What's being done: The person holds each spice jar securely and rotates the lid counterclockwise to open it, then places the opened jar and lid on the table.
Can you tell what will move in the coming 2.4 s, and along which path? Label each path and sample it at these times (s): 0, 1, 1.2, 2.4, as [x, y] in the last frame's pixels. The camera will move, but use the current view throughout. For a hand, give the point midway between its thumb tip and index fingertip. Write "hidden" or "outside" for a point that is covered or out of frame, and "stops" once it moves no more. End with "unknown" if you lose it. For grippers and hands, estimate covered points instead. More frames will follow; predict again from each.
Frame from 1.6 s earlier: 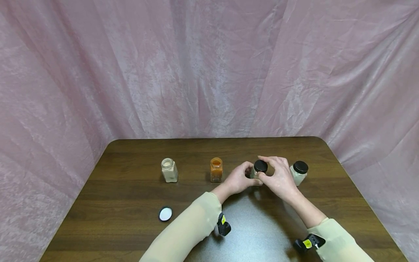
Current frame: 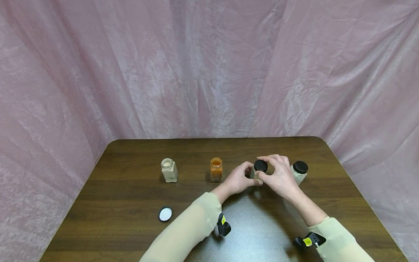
black jar lid with white liner: [261, 166] [264, 163] [265, 163] [275, 171]
right hand: [256, 165] [258, 162] [260, 162] [269, 171]

